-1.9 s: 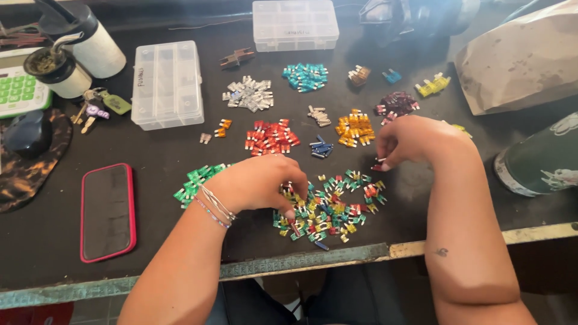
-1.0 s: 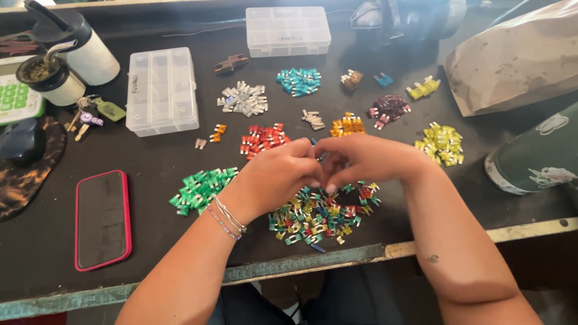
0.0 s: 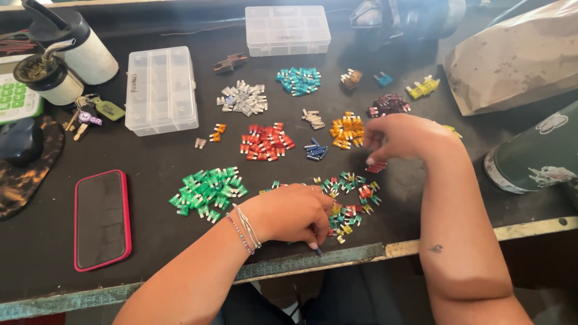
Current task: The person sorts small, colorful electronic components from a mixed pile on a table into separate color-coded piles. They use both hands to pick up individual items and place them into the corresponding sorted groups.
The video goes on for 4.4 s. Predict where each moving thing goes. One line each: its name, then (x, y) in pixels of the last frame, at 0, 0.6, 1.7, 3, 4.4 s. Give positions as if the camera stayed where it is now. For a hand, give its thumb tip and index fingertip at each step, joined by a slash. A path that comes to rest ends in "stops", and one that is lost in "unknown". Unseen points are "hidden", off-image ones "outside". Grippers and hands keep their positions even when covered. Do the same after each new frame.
left hand: (317, 251)/(315, 243) (308, 163)/(302, 158) (308, 157)/(304, 153) (324, 204)/(317, 194) (322, 202)/(320, 195)
right hand: (372, 167)/(370, 150) (317, 175)/(311, 160) (312, 164)/(307, 151) (314, 146)/(313, 138) (324, 150)/(328, 143)

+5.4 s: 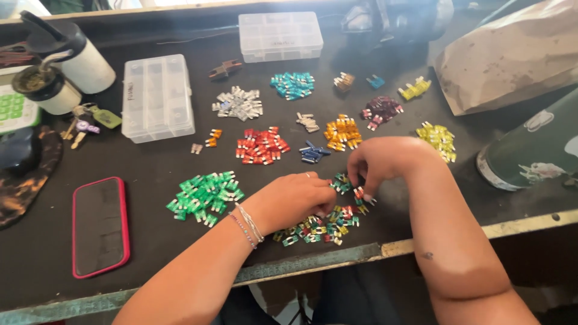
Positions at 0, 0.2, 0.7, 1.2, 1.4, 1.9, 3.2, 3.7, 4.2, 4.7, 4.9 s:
pile of mixed-color fuses: (325, 219) (325, 219) (325, 219) (325, 219) (325, 219) (325, 219) (325, 219) (325, 219) (325, 219) (325, 219) (306, 213)
red blade fuse: (359, 193) (356, 193) (335, 178) (311, 162) (292, 145) hidden hidden hidden hidden hidden hidden
left hand: (325, 216)/(321, 207) (325, 218)/(325, 205) (265, 143)/(265, 135) (306, 167)/(308, 163) (286, 150)/(284, 148) (256, 134)/(256, 127) (326, 195)/(324, 190) (309, 174)/(309, 174) (260, 142)/(252, 143) (278, 224)/(275, 176) (283, 241)/(289, 180)
right hand: (370, 202)/(357, 184) (368, 202)/(356, 188) (354, 190)/(350, 186) (315, 160)/(317, 158) (327, 182)/(326, 176) (356, 218)/(345, 202) (328, 206)/(336, 197) (315, 184)/(320, 172) (310, 177)/(312, 163) (351, 182)/(351, 171) (369, 192)/(367, 176)

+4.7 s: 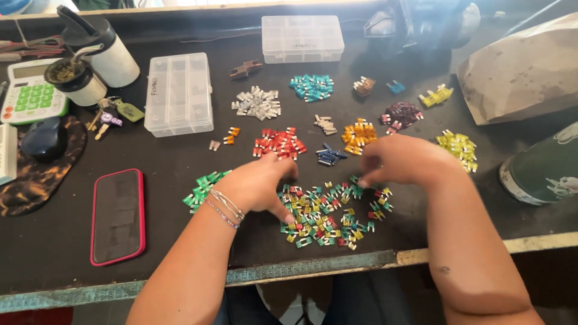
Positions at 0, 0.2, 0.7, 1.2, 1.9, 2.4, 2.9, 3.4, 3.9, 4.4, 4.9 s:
pile of mixed-color fuses: (327, 214) (330, 213) (336, 215) (341, 214) (359, 226) (333, 214) (345, 236) (343, 232) (345, 225) (356, 229) (330, 202)
left hand: (292, 225)/(289, 177) (296, 242)/(304, 181) (292, 253)/(322, 189) (311, 243)/(336, 178) (364, 253)/(369, 201) (391, 252)/(403, 221) (336, 263)/(323, 198) (342, 257)/(325, 201) (339, 247)/(324, 195) (353, 271)/(350, 210) (349, 257)/(363, 242)
right hand: (367, 186)/(367, 175) (386, 198)/(383, 181) (365, 210)/(357, 190) (379, 214)/(367, 200) (374, 176)/(370, 163) (364, 131)/(364, 128) (340, 142)/(341, 140) (315, 158)/(317, 151) (309, 158)/(312, 152) (316, 182)/(323, 183) (322, 149)/(333, 151)

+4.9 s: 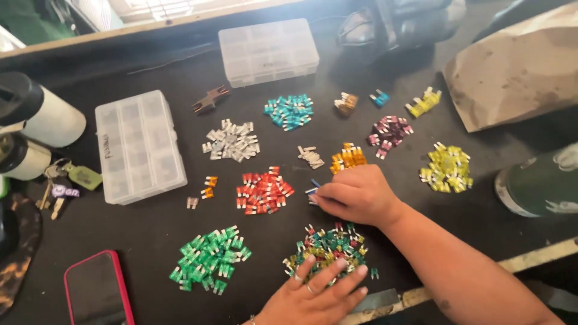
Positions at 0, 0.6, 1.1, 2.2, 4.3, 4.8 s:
pile of mixed-color fuses: (329, 253) (335, 267) stops
left hand: (355, 309)/(368, 292) (370, 321)/(388, 309) (376, 306)/(390, 293) outside/(398, 322) unknown
right hand: (315, 196)/(326, 196) (323, 188)/(333, 191) (326, 188)/(337, 190) (324, 188)/(334, 190) (320, 192)/(323, 191) (328, 188)/(329, 185)

